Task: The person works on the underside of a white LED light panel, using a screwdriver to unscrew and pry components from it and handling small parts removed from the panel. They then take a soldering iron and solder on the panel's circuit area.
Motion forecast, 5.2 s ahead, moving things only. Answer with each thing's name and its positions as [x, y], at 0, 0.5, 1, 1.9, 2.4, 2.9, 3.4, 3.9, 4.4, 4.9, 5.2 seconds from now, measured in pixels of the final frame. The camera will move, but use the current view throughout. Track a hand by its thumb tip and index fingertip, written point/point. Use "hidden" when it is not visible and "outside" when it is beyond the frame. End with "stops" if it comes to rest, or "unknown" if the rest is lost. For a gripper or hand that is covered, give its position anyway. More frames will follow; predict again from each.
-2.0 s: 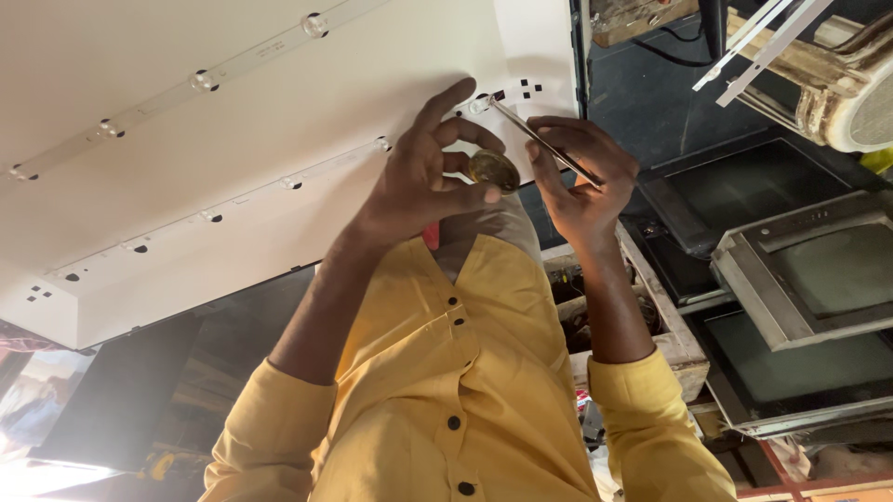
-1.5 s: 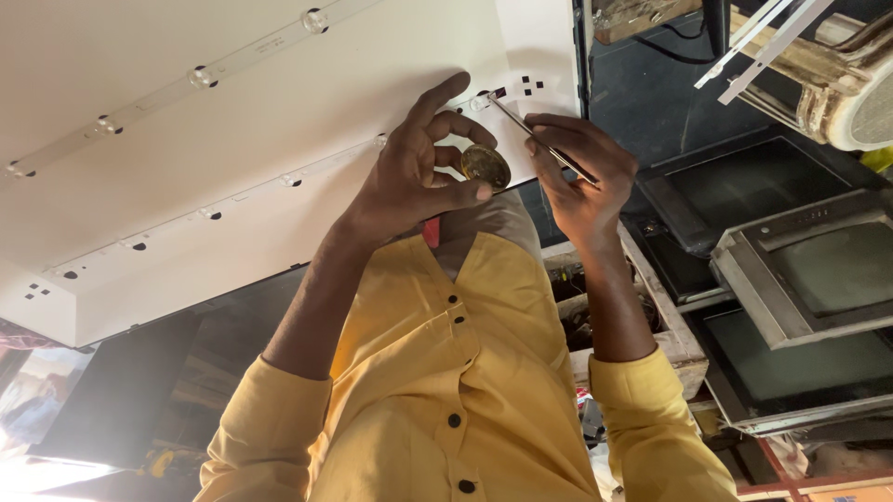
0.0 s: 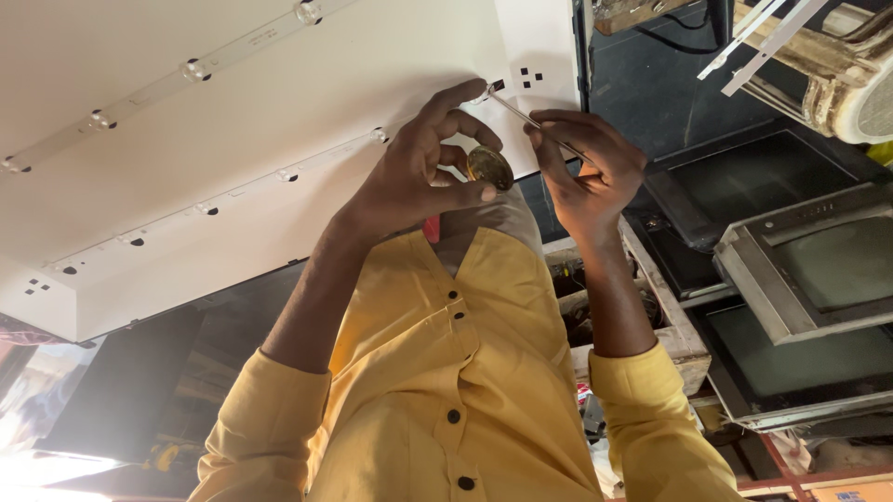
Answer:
small round yellow flux tin: [490, 169] [492, 168] [496, 170] [497, 176] [505, 189] [504, 188] [505, 186] [488, 188] stops
thin metal tweezers-like tool: [539, 128] [540, 128] [538, 126] [534, 127] [535, 128] [535, 128] [536, 128] [527, 141] [524, 124] [521, 126] [519, 130]
left hand: [491, 196]/[485, 84] [493, 196]/[487, 85] [495, 195]/[487, 83] [496, 201]/[488, 87] [501, 213]/[489, 98] [499, 212]/[487, 99] [501, 211]/[487, 97] [488, 216]/[466, 99] stops
right hand: [534, 130]/[544, 127] [536, 132]/[545, 128] [535, 132]/[545, 128] [539, 135]/[545, 134] [540, 137]/[544, 134] [538, 135]/[541, 129] [538, 139]/[545, 135] [534, 149]/[540, 151] [538, 144]/[537, 145] [532, 149]/[529, 151] [533, 154]/[527, 155]

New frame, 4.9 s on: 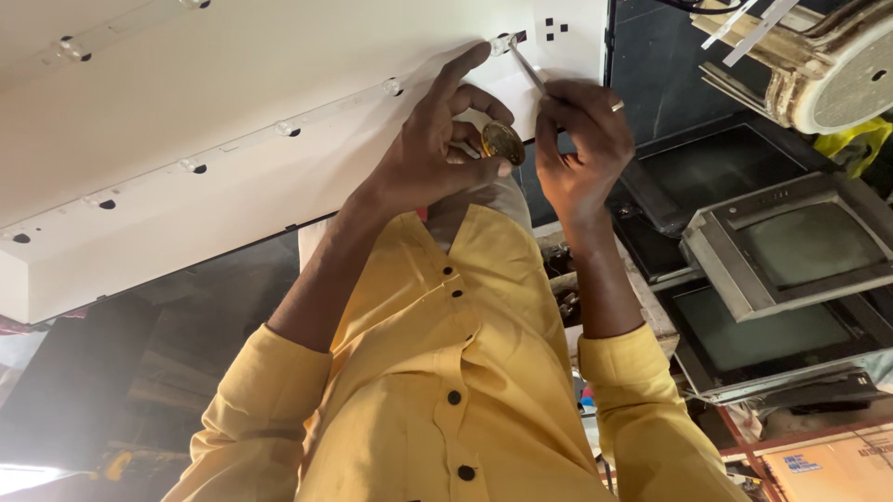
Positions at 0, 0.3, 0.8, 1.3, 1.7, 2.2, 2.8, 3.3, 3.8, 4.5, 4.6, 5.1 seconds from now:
small round yellow flux tin: [502, 142] [501, 144] [498, 145] [490, 147] [457, 144] [455, 144] [421, 121] [318, 134] [365, 281] [407, 240] [405, 239] [366, 241]
thin metal tweezers-like tool: [537, 84] [535, 88] [530, 93] [525, 102] [523, 101] [518, 103] [579, 120] hidden hidden hidden hidden hidden
left hand: [502, 171]/[484, 43] [501, 174]/[483, 48] [498, 172]/[480, 50] [491, 175]/[471, 49] [457, 171]/[436, 51] [458, 168]/[433, 51] [433, 153]/[396, 52] [345, 164]/[269, 106] [372, 291]/[346, 267] [421, 275]/[387, 242] [417, 278]/[380, 244] [279, 230]/[267, 225]
right hand: [547, 109]/[545, 110] [547, 115]/[542, 115] [535, 113]/[531, 111] [529, 120]/[522, 120] [525, 118]/[519, 120] [522, 121]/[516, 122] [577, 130]/[578, 134] outside [678, 52]/[666, 25] [422, 247]/[418, 219] [419, 249]/[414, 219] [367, 247]/[342, 214]

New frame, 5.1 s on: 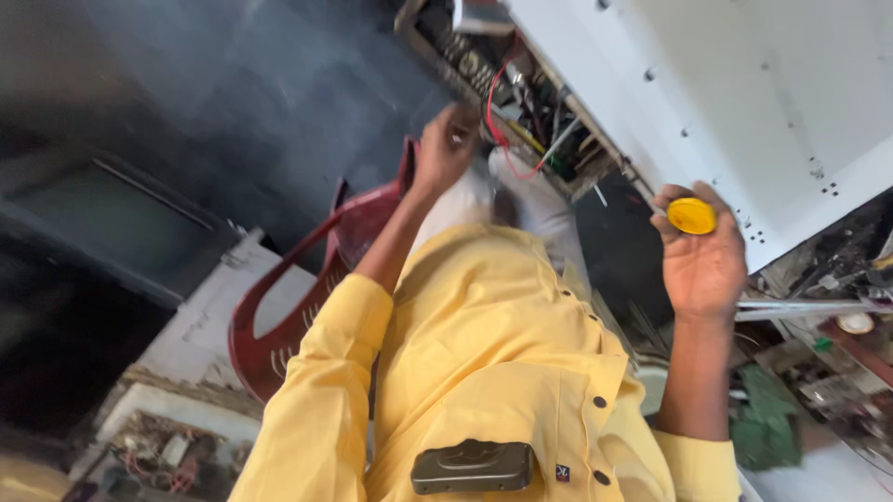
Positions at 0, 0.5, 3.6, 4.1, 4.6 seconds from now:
small round yellow flux tin: [691, 215] [527, 226] hidden hidden hidden
white tester with red and black leads: hidden hidden [490, 217] [539, 171] [537, 104]
left hand: [479, 127]/[478, 113] [485, 78]/[478, 63] unknown
right hand: [723, 219]/[693, 188] [537, 219]/[520, 211] [490, 241]/[507, 207] [534, 193]/[558, 161] [524, 134]/[537, 116]

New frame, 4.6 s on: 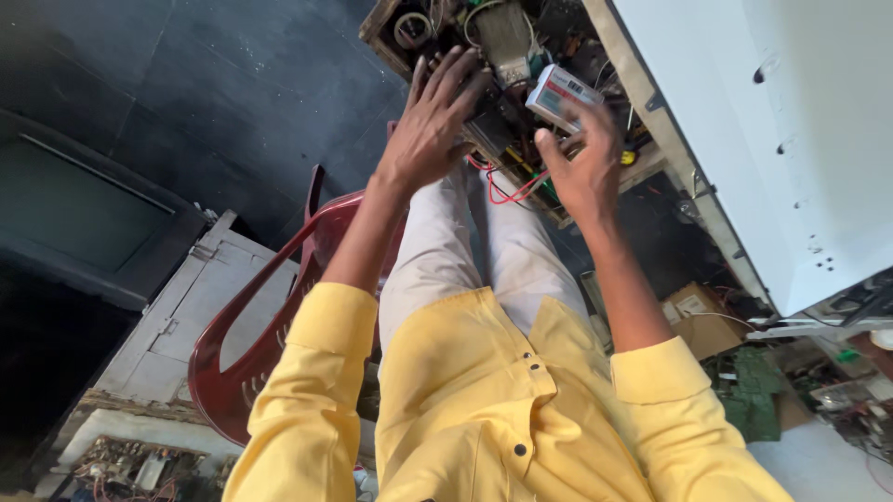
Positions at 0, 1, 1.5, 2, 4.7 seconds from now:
small round yellow flux tin: hidden [865, 223] outside outside outside
white tester with red and black leads: [564, 99] [580, 91] hidden hidden hidden
wooden tool drawer: [516, 91] [522, 90] [489, 12] hidden hidden
left hand: [468, 144]/[480, 68] [545, 116]/[500, 95] [425, 45]/[439, 41] outside unknown
right hand: [544, 139]/[563, 115] [827, 205]/[868, 181] [892, 22]/outside outside unknown

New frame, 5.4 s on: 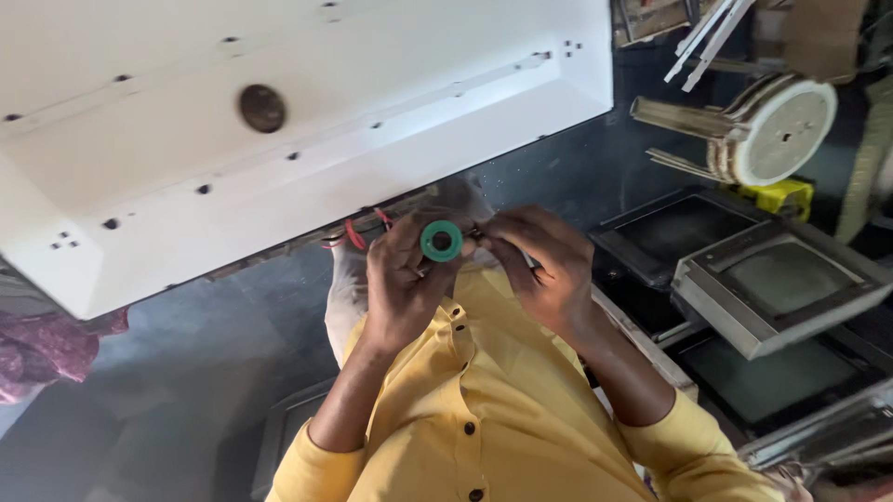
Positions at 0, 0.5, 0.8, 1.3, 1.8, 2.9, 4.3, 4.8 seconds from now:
green solder wire spool: [441, 241] [550, 130] [507, 71] [505, 61] [510, 59] [518, 44] [537, 34] [542, 33]
black-handled soldering iron: hidden hidden outside outside [752, 51] [712, 137] [606, 123] [608, 117]
left hand: [466, 251]/[458, 225] [572, 141]/[563, 135] [528, 73]/[513, 72] [524, 67]/[515, 63] [529, 66]/[522, 60] [537, 60]/[536, 55] [551, 43]/[542, 30] [555, 41]/[548, 31]
right hand: [487, 236]/[485, 222] [730, 73]/[729, 73] [728, 5]/outside outside [810, 71]/[779, 62] [741, 154]/[730, 139] [651, 139]/[625, 139] [653, 136]/[625, 137]

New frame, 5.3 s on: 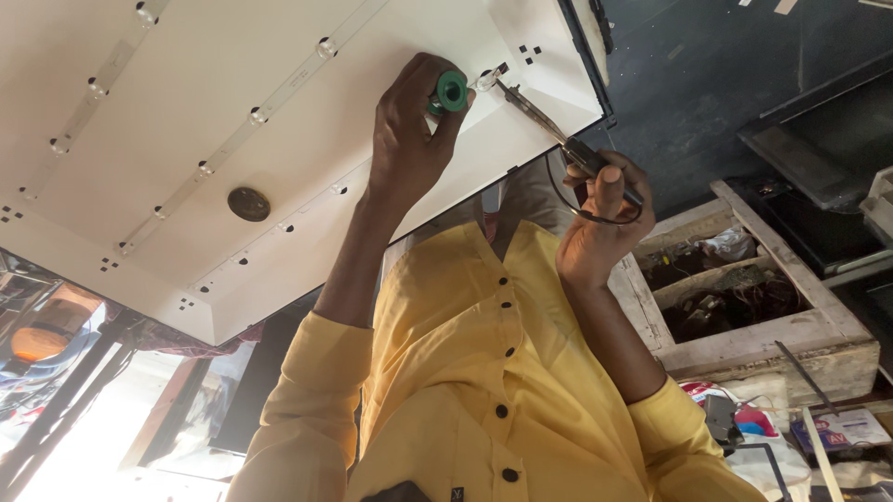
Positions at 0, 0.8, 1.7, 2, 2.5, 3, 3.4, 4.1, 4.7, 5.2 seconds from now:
green solder wire spool: [449, 92] [450, 90] [452, 89] [450, 87] [453, 84] [457, 85] [459, 83] [464, 98] [476, 89] [477, 87]
black-handled soldering iron: [569, 144] [570, 146] [568, 143] [570, 146] [566, 140] [569, 140] [570, 139] [576, 164] [569, 145] [568, 142]
left hand: [470, 93]/[456, 89] [471, 91]/[456, 87] [473, 88]/[457, 85] [472, 86]/[456, 84] [475, 82]/[456, 80] [478, 83]/[459, 78] [478, 81]/[460, 80] [478, 95]/[460, 79] [480, 97]/[467, 70] [479, 94]/[470, 59]
right hand: [614, 175]/[604, 155] [615, 177]/[606, 157] [613, 176]/[604, 156] [615, 176]/[607, 157] [612, 171]/[599, 153] [615, 171]/[605, 151] [614, 172]/[602, 153] [590, 201]/[607, 178] [584, 182]/[602, 159] [581, 180]/[599, 155]

